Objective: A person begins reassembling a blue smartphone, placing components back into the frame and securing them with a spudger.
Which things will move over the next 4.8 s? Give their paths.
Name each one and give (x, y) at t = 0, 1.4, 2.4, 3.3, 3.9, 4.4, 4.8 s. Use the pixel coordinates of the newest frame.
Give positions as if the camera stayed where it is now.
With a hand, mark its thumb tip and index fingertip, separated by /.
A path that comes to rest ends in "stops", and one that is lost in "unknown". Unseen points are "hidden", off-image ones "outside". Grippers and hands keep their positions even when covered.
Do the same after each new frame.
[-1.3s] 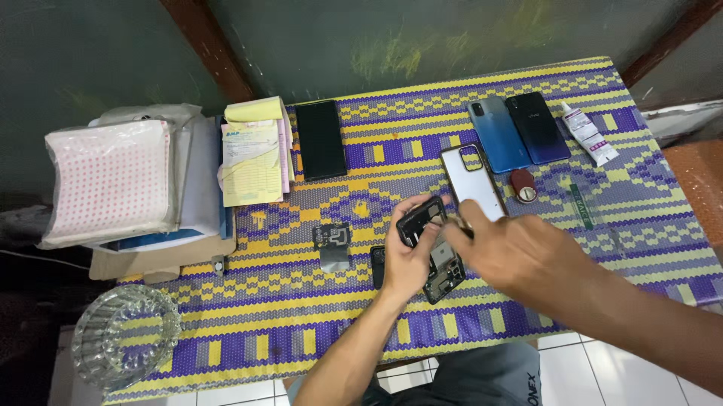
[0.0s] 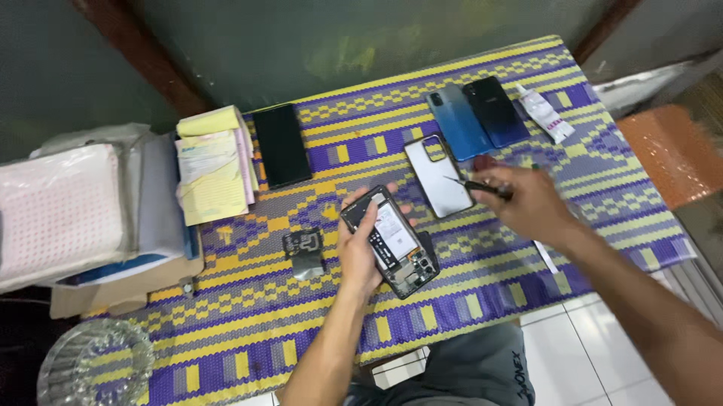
opened smartphone with exposed battery: (391, 241) (407, 251) (416, 262) (416, 260) (415, 257) (416, 261) (413, 265)
black precision screwdriver: (483, 187) (498, 217) (460, 247) (453, 243) (458, 247) (440, 235) (433, 233)
left hand: (376, 205)/(370, 191) (409, 228)/(398, 195) (420, 235)/(419, 213) (416, 227)/(418, 210) (416, 227)/(419, 206) (433, 241)/(424, 217) (412, 228)/(421, 218)
right hand: (479, 196)/(472, 180) (491, 217)/(488, 206) (451, 252)/(445, 238) (447, 244)/(441, 235) (445, 251)/(441, 236) (445, 238)/(453, 253) (469, 237)/(431, 218)

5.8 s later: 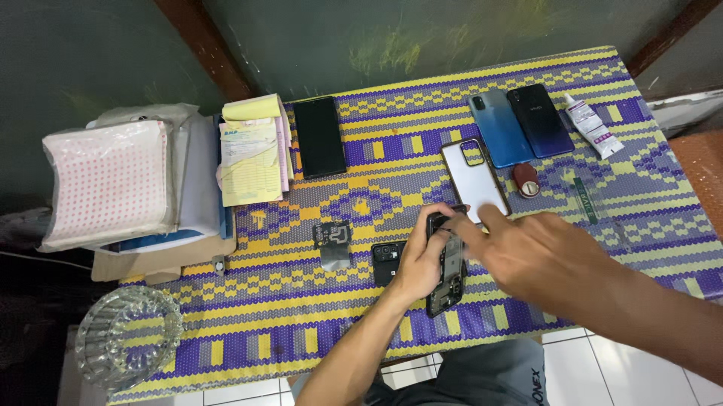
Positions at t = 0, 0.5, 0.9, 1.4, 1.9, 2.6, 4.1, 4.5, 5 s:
opened smartphone with exposed battery: (446, 262) (446, 261) (447, 262) (448, 264) (447, 258) (435, 246) (453, 278) (461, 281) (462, 279)
black precision screwdriver: (468, 231) (476, 231) (473, 229) (478, 229) (489, 230) (526, 209) (525, 252) (525, 248) (532, 254)
left hand: (441, 230)/(451, 216) (443, 229)/(454, 216) (449, 227)/(456, 218) (446, 231)/(457, 219) (445, 222)/(451, 212) (434, 214)/(430, 191) (462, 281)/(478, 204) (473, 282)/(487, 212) (479, 282)/(488, 215)
right hand: (479, 241)/(457, 219) (500, 240)/(477, 231) (492, 235)/(488, 241) (496, 240)/(477, 233) (484, 240)/(491, 246) (525, 212)/(525, 197) (523, 260)/(524, 242) (527, 263)/(525, 244) (530, 263)/(527, 242)

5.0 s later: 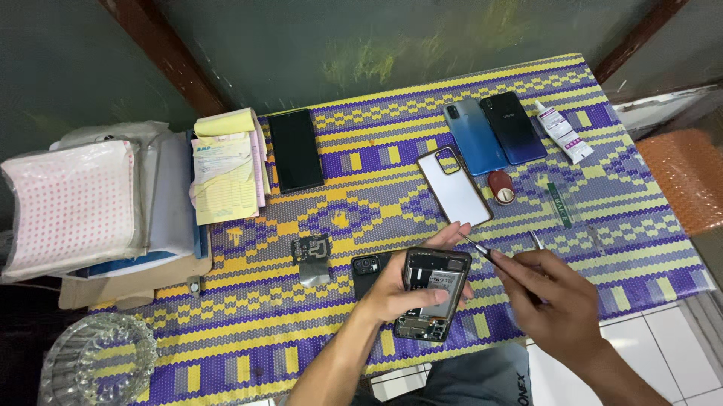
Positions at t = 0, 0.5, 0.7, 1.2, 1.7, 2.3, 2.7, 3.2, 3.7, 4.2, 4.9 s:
opened smartphone with exposed battery: (433, 294) (434, 291) (437, 293) (427, 281) (429, 281) (432, 282) (432, 284) (429, 282) stops
black precision screwdriver: (502, 265) (511, 260) (513, 259) (504, 269) (493, 264) (480, 254) (479, 249) (471, 242) (461, 239) stops
left hand: (448, 297)/(457, 227) (455, 295)/(466, 233) (455, 297)/(456, 220) (447, 263)/(447, 212) (450, 268)/(449, 213) (457, 275)/(453, 215) (457, 274)/(459, 230) (454, 272)/(453, 223) (449, 267)/(447, 218) stops
right hand: (500, 274)/(496, 253) (513, 270)/(497, 248) (509, 272)/(497, 241) (498, 281)/(491, 254) (487, 275)/(482, 251) (494, 269)/(477, 252) (487, 263)/(485, 251) (479, 254)/(474, 232) (487, 247)/(481, 243) (493, 244)/(481, 244) (507, 253)/(472, 238)

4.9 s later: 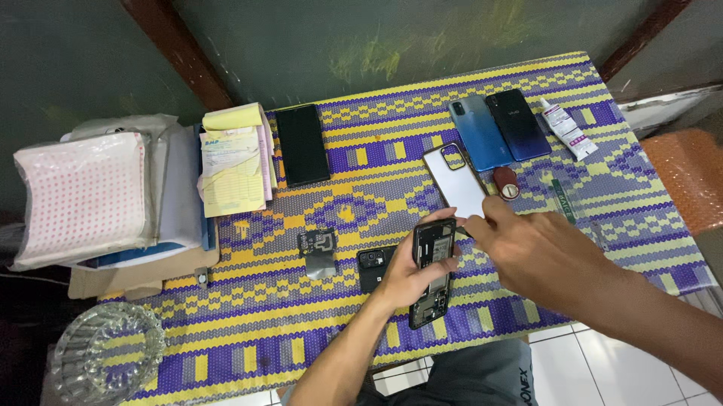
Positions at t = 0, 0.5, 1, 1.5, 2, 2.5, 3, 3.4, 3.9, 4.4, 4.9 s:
opened smartphone with exposed battery: (433, 273) (432, 271) (432, 271) (431, 269) (435, 269) (419, 252) (454, 372) (377, 342) (330, 342) (335, 349) (344, 349)
black precision screwdriver: (465, 231) (463, 229) (465, 231) (464, 232) (478, 245) (493, 291) (492, 308) (482, 260) (512, 244) (505, 260) (505, 260)
left hand: (457, 260)/(453, 212) (452, 254)/(449, 206) (445, 250)/(449, 209) (446, 250)/(447, 205) (451, 254)/(452, 209) (395, 216)/(397, 189) (424, 391)/(444, 338) (372, 343)/(359, 307) (326, 338)/(315, 307) (327, 352)/(315, 313) (336, 354)/(323, 314)
right hand: (515, 247)/(480, 231) (511, 243)/(480, 232) (499, 248)/(478, 235) (497, 245)/(474, 234) (476, 259)/(483, 249) (470, 293)/(451, 298) (468, 320)/(461, 328) (460, 261)/(458, 253) (509, 251)/(520, 246) (353, 343)/(336, 288) (337, 340)/(336, 324)

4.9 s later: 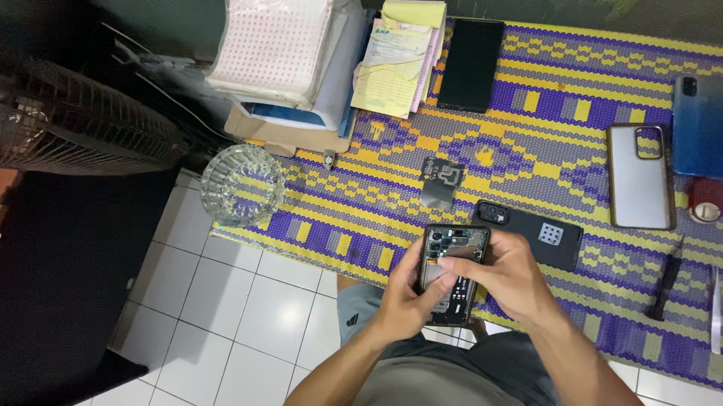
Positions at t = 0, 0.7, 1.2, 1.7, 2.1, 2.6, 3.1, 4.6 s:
opened smartphone with exposed battery: (452, 275) (416, 272) (395, 264) (439, 260) (478, 266) (476, 268) (482, 278) (494, 291)
black motherboard cover with foil flap: (441, 183) (441, 183) (441, 181) (492, 240) (488, 252) (481, 254) (485, 261) (499, 268)
left hand: (451, 274)/(447, 234) (418, 271)/(415, 237) (396, 260)/(390, 232) (435, 262)/(431, 220) (463, 255)/(476, 225) (453, 247)/(473, 237) (459, 253)/(481, 245) (505, 269)/(503, 255)
right hand: (445, 264)/(447, 251) (433, 255)/(420, 222) (439, 186)/(452, 165) (498, 242)/(503, 209) (495, 246)/(505, 221) (491, 243)/(503, 218) (507, 237)/(501, 226) (515, 230)/(495, 229)

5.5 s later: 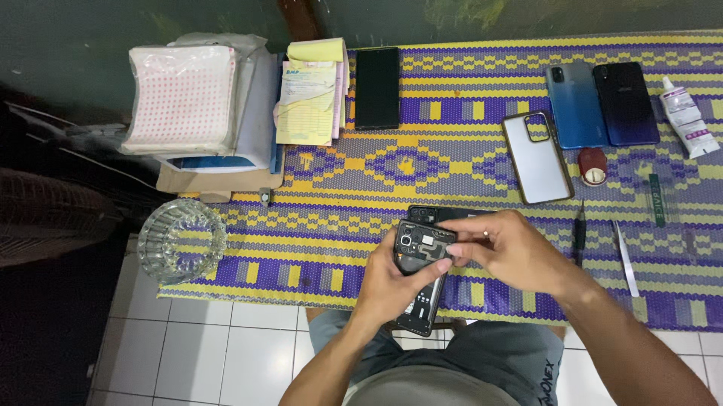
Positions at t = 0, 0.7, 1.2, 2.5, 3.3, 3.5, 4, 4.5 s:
opened smartphone with exposed battery: (420, 279) (427, 276) (435, 280) (438, 296) (439, 382) (438, 401) (445, 396) (437, 295)
black motherboard cover with foil flap: (424, 255) (431, 254) (438, 255) (451, 277) hidden hidden hidden (446, 276)
left hand: (453, 265)/(426, 246) (455, 261)/(429, 248) (461, 273)/(435, 235) (436, 269)/(445, 232) (431, 366)/(438, 367) (426, 400)/(432, 390) (426, 388)/(427, 387) (425, 270)/(433, 252)
right hand: (456, 249)/(440, 226) (462, 243)/(450, 232) (453, 236)/(448, 238) (450, 242)/(442, 239) (450, 359)/(458, 369) (440, 397)/(436, 392) (453, 382)/(449, 384) (468, 253)/(452, 235)

